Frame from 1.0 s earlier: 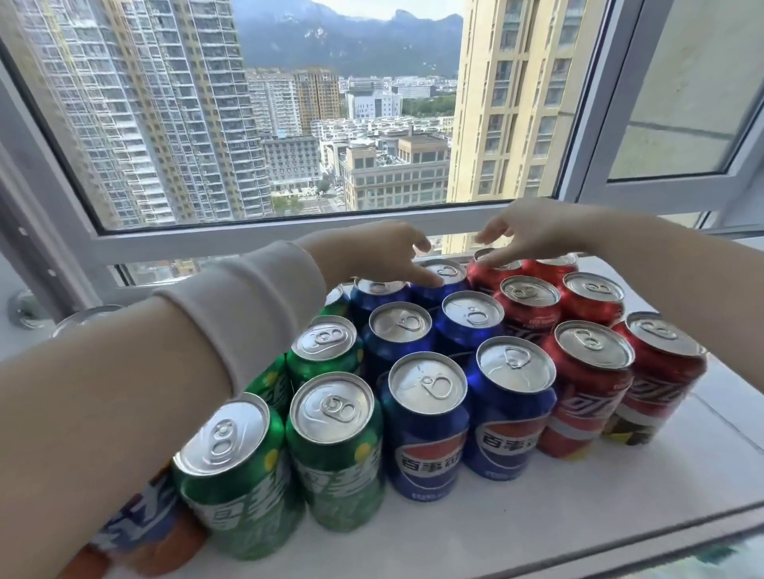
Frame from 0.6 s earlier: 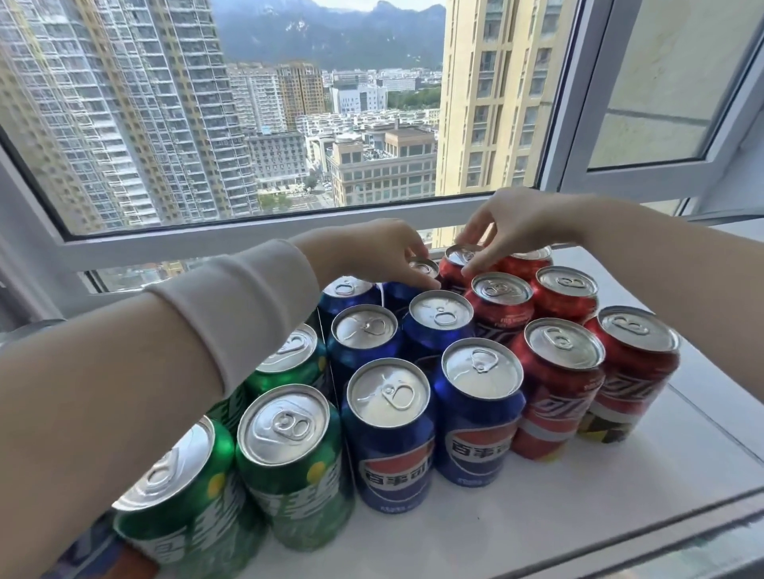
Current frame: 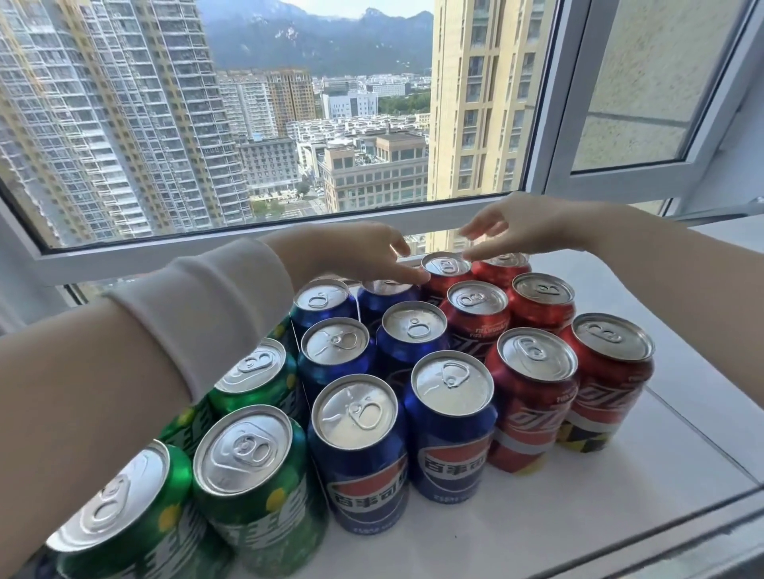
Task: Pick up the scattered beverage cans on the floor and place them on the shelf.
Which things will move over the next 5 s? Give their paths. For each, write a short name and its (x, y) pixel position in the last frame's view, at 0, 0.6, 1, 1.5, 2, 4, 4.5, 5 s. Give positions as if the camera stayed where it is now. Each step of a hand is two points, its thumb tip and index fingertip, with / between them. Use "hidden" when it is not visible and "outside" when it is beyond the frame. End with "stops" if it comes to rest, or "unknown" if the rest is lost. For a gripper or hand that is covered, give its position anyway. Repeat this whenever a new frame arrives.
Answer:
left hand: (432, 278)/(411, 255) (468, 278)/(464, 255) (486, 264)/(474, 250) (505, 304)/(513, 291) (533, 309)/(514, 281) (613, 322)/(557, 275) (604, 324)/(544, 274) (595, 313)/(538, 271)
right hand: (458, 257)/(456, 236) (483, 267)/(480, 245) (483, 263)/(481, 239) (544, 288)/(535, 287) (610, 245)/(539, 281) unknown

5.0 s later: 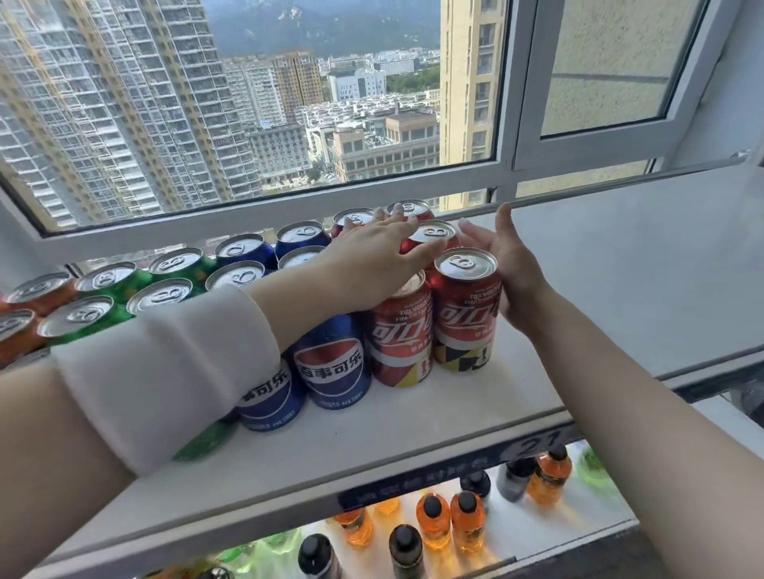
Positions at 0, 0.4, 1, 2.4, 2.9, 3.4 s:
left hand: (444, 242)/(420, 214) (337, 253)/(333, 217) outside outside outside outside
right hand: (491, 204)/(448, 226) (416, 187)/(424, 209) (174, 264)/(247, 241) outside/(39, 295) outside/(10, 308) outside/(26, 302)

